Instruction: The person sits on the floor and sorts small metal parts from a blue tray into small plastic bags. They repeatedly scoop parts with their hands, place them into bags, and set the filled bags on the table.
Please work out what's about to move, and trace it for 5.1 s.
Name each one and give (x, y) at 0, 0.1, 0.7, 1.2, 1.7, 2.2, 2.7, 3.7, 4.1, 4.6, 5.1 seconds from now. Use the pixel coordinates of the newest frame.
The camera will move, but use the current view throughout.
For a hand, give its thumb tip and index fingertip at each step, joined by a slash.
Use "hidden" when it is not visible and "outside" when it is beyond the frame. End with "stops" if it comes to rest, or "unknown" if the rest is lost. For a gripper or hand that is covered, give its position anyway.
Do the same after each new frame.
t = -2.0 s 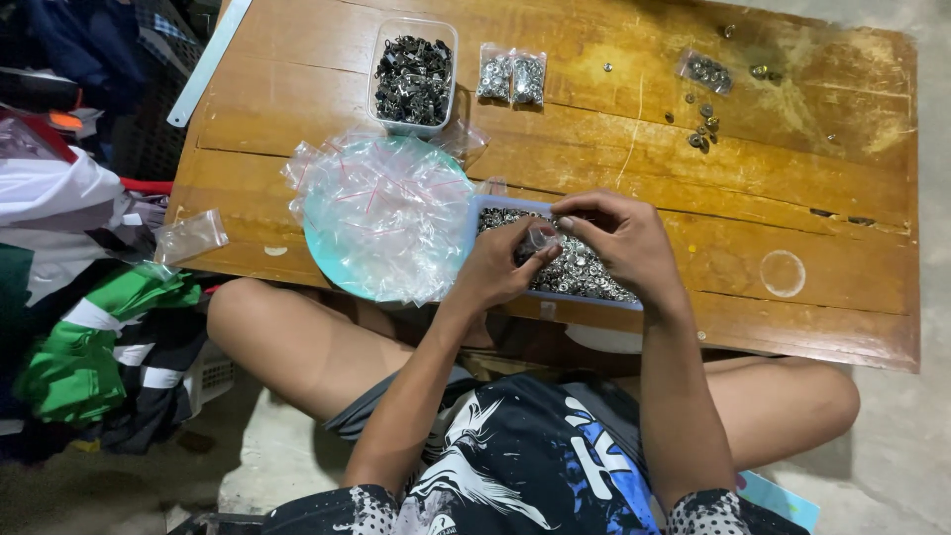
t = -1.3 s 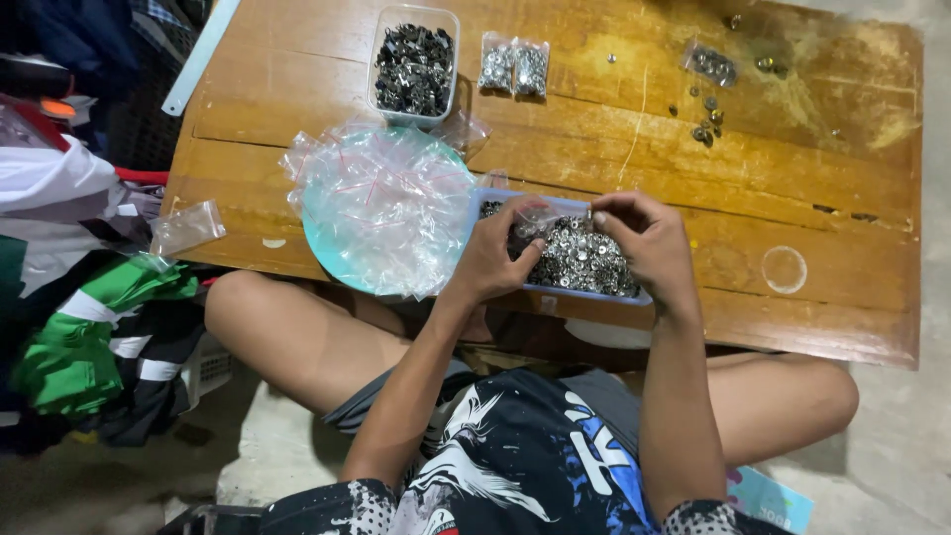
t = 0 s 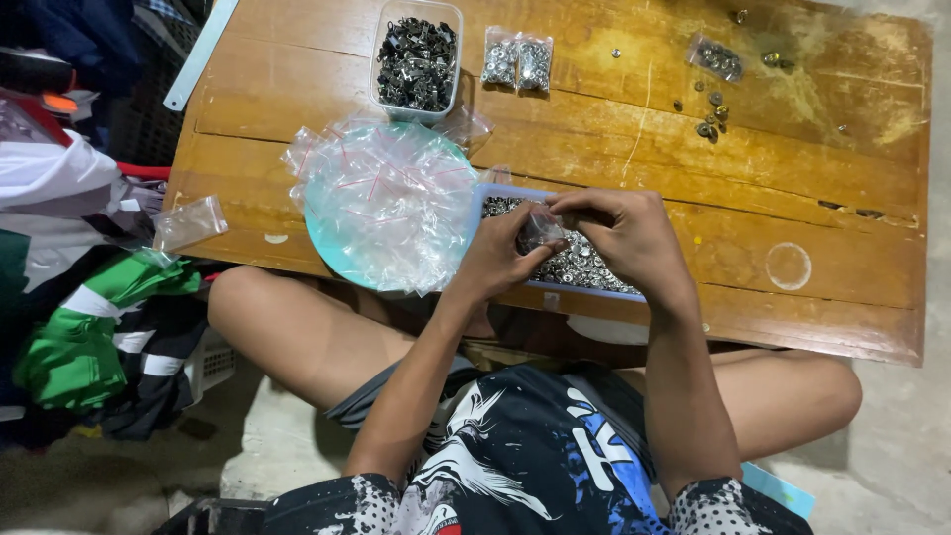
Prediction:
left hand: (559, 247)/(555, 218) (561, 246)/(558, 218) (557, 221)/(556, 197) (560, 234)/(553, 208) (566, 246)/(557, 214) (556, 230)/(552, 192) (559, 235)/(551, 196) (559, 235)/(554, 225) (561, 234)/(564, 214) (558, 250)/(567, 211) (558, 239)/(559, 208)
right hand: (570, 221)/(549, 206) (570, 221)/(553, 207) (587, 231)/(579, 217) (574, 234)/(564, 217) (574, 217)/(558, 197) (566, 247)/(555, 225) (589, 241)/(582, 226) (568, 205)/(558, 192) (577, 208)/(556, 194) (582, 213)/(561, 196) (607, 222)/(597, 197)

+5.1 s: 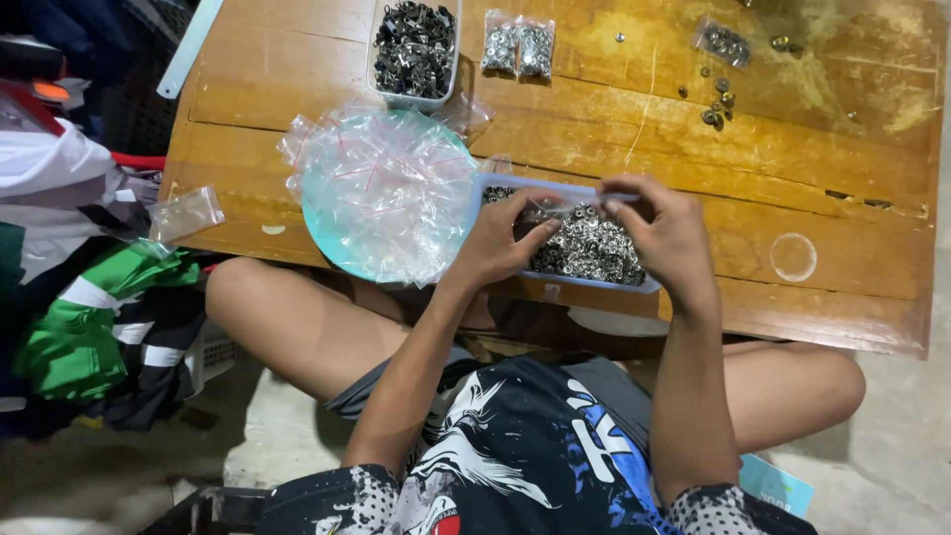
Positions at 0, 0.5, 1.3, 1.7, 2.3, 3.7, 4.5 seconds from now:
small clear zip bag: (545, 211) (519, 189) (549, 209) (549, 215) (535, 200) (546, 206) (545, 215)
left hand: (559, 228)/(561, 197) (537, 193)/(539, 180) (568, 218)/(556, 208) (565, 235)/(566, 205) (556, 210)/(550, 188) (566, 217)/(563, 196) (561, 222)/(571, 203)
right hand: (610, 211)/(600, 186) (590, 238)/(581, 224) (581, 207)/(571, 190) (577, 209)/(560, 187) (583, 242)/(579, 220) (589, 219)/(591, 210) (574, 201)/(563, 193)

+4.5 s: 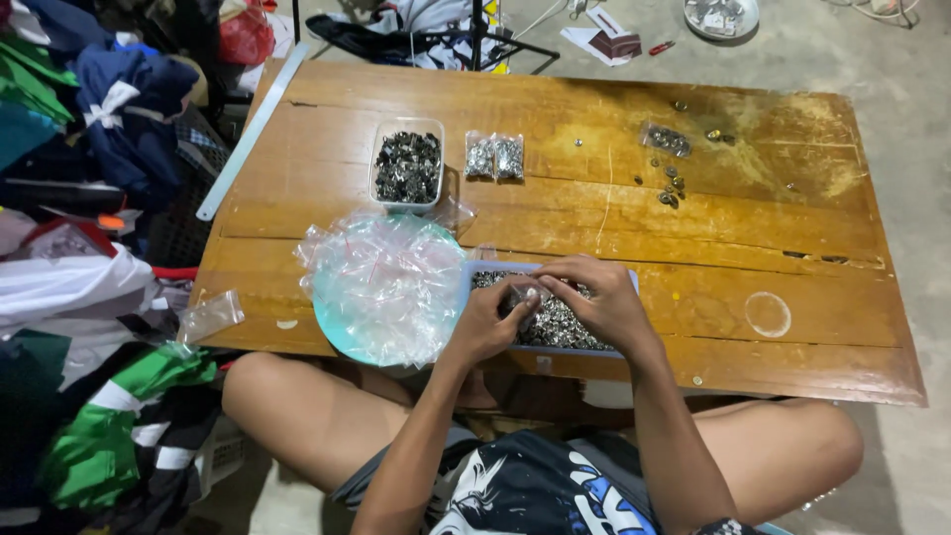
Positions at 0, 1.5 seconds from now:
left hand: (536, 299)/(543, 283) (531, 318)/(544, 285)

